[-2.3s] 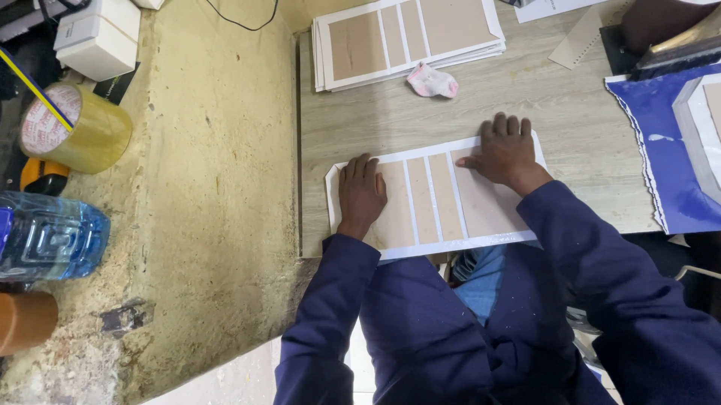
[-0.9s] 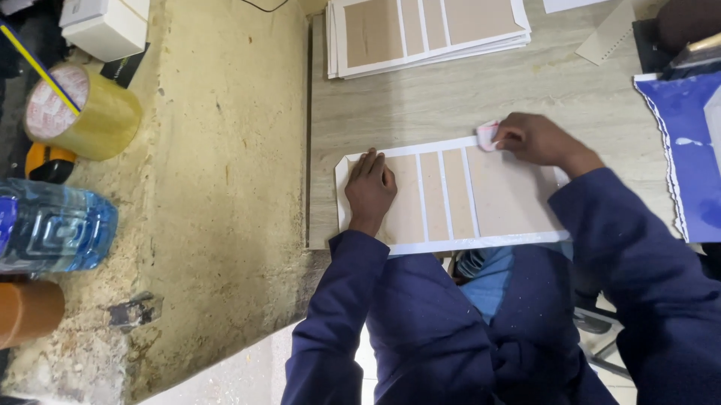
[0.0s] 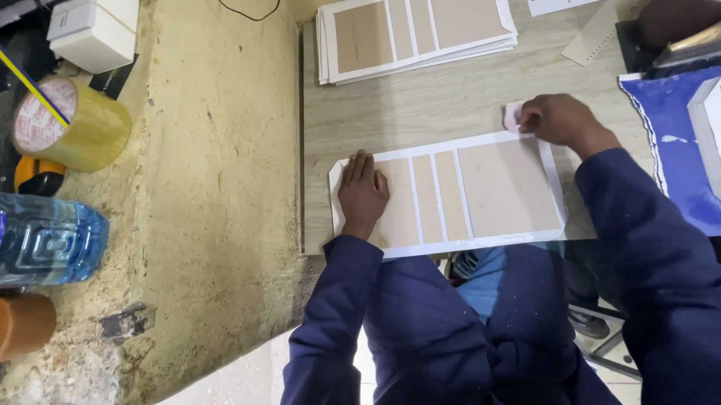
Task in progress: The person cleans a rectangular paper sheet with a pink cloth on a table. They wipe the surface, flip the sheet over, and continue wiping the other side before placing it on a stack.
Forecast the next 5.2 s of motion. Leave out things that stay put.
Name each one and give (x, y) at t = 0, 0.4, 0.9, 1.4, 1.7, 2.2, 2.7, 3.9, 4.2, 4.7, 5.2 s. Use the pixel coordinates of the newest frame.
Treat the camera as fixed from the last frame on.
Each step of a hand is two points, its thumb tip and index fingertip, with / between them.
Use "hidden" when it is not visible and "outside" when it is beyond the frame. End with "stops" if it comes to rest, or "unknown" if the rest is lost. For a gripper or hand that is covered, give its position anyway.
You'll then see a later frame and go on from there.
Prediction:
white-edged cardboard cover sheet: (444, 196) (445, 197) (446, 198) (448, 197) (445, 202) (423, 245) (444, 237) (450, 181) (449, 181) (452, 183) (454, 186)
pink and white sock cloth: (515, 117) (413, 139) (400, 127) (374, 130) (430, 78) stops
left hand: (377, 172)/(370, 156) (378, 172)/(372, 159) (381, 173)/(377, 166) (388, 181)/(384, 188) (441, 290)/(437, 307) (371, 243)/(359, 238) (421, 256)/(375, 221) (367, 155)/(358, 150) (377, 152)/(373, 147) (422, 149)/(413, 143) (426, 146)/(421, 148)
right hand: (525, 126)/(522, 127) (421, 150)/(421, 149) (408, 134)/(404, 133) (382, 136)/(380, 134) (468, 105)/(464, 85) (388, 202)/(367, 154) (399, 193)/(387, 181) (534, 128)/(524, 112) (443, 152)/(452, 129) (437, 160)/(444, 133) (442, 157)/(452, 142)

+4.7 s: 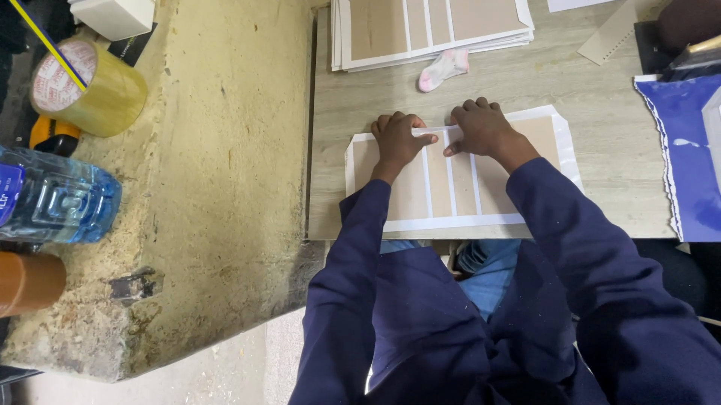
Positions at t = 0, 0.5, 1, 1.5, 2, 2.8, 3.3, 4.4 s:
pink and white sock cloth: (443, 69) (443, 69) (443, 69) (443, 69) (443, 69) (443, 69) (443, 69) (449, 116)
left hand: (431, 139)/(423, 132) (436, 136)/(431, 138) (431, 153)/(425, 128) (424, 153)/(421, 140) (397, 153)/(394, 132) (394, 154)/(385, 137) (394, 153)/(385, 140) (386, 154)/(382, 143)
right hand: (446, 150)/(455, 124) (451, 148)/(461, 134) (448, 148)/(458, 137) (449, 148)/(445, 133) (449, 145)/(474, 116) (465, 144)/(495, 120) (488, 137)/(512, 110) (458, 121)/(461, 120)

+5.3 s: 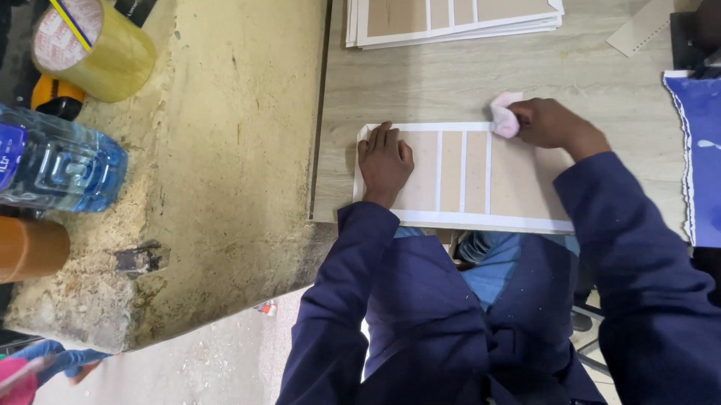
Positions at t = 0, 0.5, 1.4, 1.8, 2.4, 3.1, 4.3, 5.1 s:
white-edged cardboard cover sheet: (475, 174) (474, 173) (475, 174) (472, 172) (444, 231) (443, 218) stops
pink and white sock cloth: (506, 115) (502, 128) (380, 115) (410, 83) (435, 73) stops
left hand: (400, 143)/(397, 132) (401, 141)/(397, 120) (406, 145)/(403, 141) (425, 187)/(416, 202) (376, 194)/(353, 192) (377, 129)/(389, 129) (375, 130)/(371, 124) (376, 128)/(374, 122)
right hand: (512, 132)/(504, 122) (506, 130)/(505, 132) (389, 118)/(389, 117) (423, 80)/(426, 80) (475, 193)/(485, 190) (486, 113)/(479, 107) (479, 102)/(474, 110) (484, 112)/(475, 116)

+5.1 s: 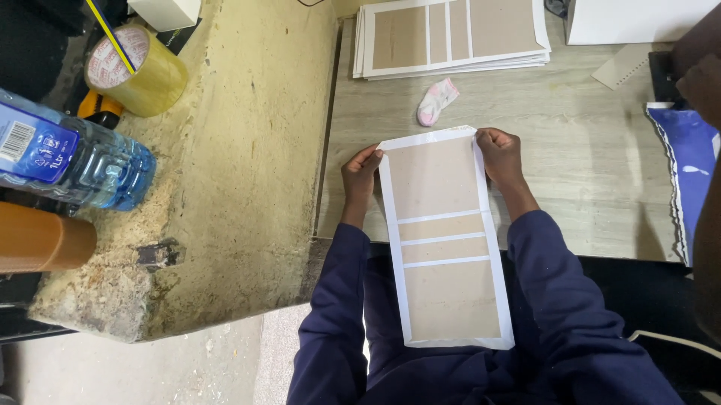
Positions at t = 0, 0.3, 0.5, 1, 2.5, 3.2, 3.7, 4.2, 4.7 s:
left hand: (381, 150)/(379, 144) (379, 153)/(379, 148) (381, 147)/(383, 142) (381, 149)/(385, 154) (397, 158)/(392, 156) (412, 163)/(407, 155) (402, 168)/(405, 163) (411, 166)/(409, 149) (410, 171)/(413, 159)
right hand: (482, 138)/(474, 141) (482, 138)/(473, 139) (487, 137)/(476, 137) (489, 138)/(478, 136) (405, 177)/(417, 147) (418, 176)/(415, 164) (424, 174)/(459, 143) (425, 175)/(460, 156) (438, 112)/(429, 101)

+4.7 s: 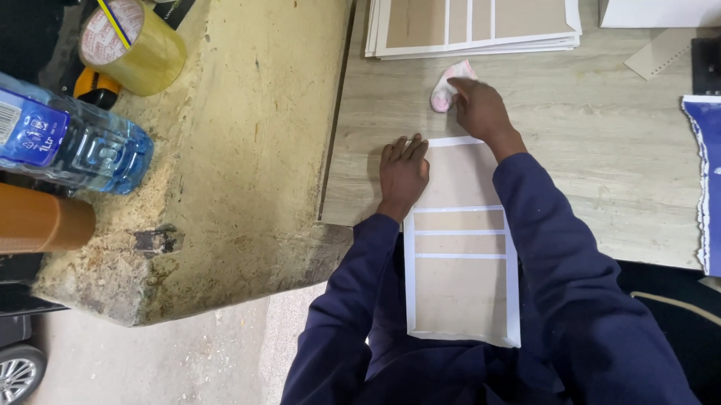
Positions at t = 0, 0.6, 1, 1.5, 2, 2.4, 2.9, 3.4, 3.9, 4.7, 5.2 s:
white-edged cardboard cover sheet: (458, 234) (457, 233) (459, 231) (457, 231) (461, 232) (460, 214) (453, 231) (448, 229) stops
pink and white sock cloth: (449, 87) (439, 130) (496, 121) (414, 129) (528, 106) stops
left hand: (423, 157)/(428, 144) (417, 161)/(423, 150) (416, 161)/(421, 152) (421, 175)/(426, 176) (399, 154)/(408, 159) (387, 152)/(394, 147) (378, 147)/(391, 143) (389, 139)/(399, 151) (392, 143)/(398, 138) (390, 145)/(396, 140) (390, 148)/(397, 146)
right hand: (457, 95)/(448, 82) (430, 141)/(438, 137) (488, 132)/(495, 130) (410, 148)/(417, 145) (407, 253)/(383, 269) (413, 271)/(405, 277) (513, 144)/(520, 138) (498, 136)/(494, 131) (494, 133)/(493, 130) (499, 133)/(499, 140) (497, 140)/(490, 149)

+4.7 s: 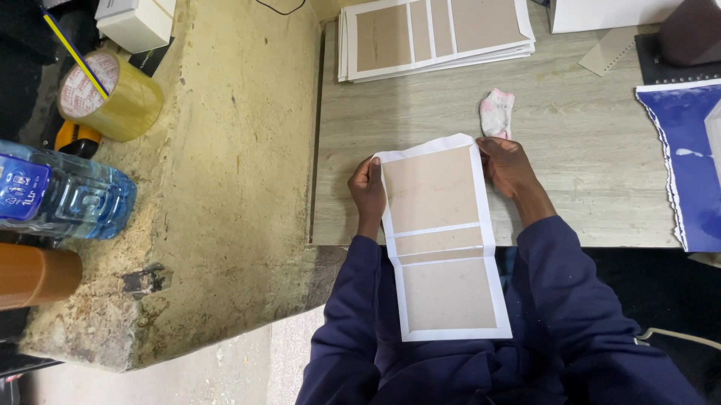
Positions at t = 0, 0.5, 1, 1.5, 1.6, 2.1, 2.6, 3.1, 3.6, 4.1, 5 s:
left hand: (374, 163)/(380, 157) (374, 166)/(381, 164) (371, 173)/(375, 165) (374, 174)/(379, 181) (372, 174)/(376, 187) (362, 168)/(377, 171) (377, 180)/(380, 171) (382, 179)/(383, 175) (396, 203)/(396, 185) (392, 198)/(395, 180) (412, 191)/(413, 176)
right hand: (477, 141)/(477, 147) (475, 147)/(471, 157) (475, 149)/(471, 158) (476, 148)/(471, 155) (477, 148)/(472, 155) (479, 149)/(473, 154) (475, 154)/(471, 161) (401, 198)/(411, 165) (397, 190)/(399, 183) (412, 197)/(403, 180) (459, 166)/(452, 159)

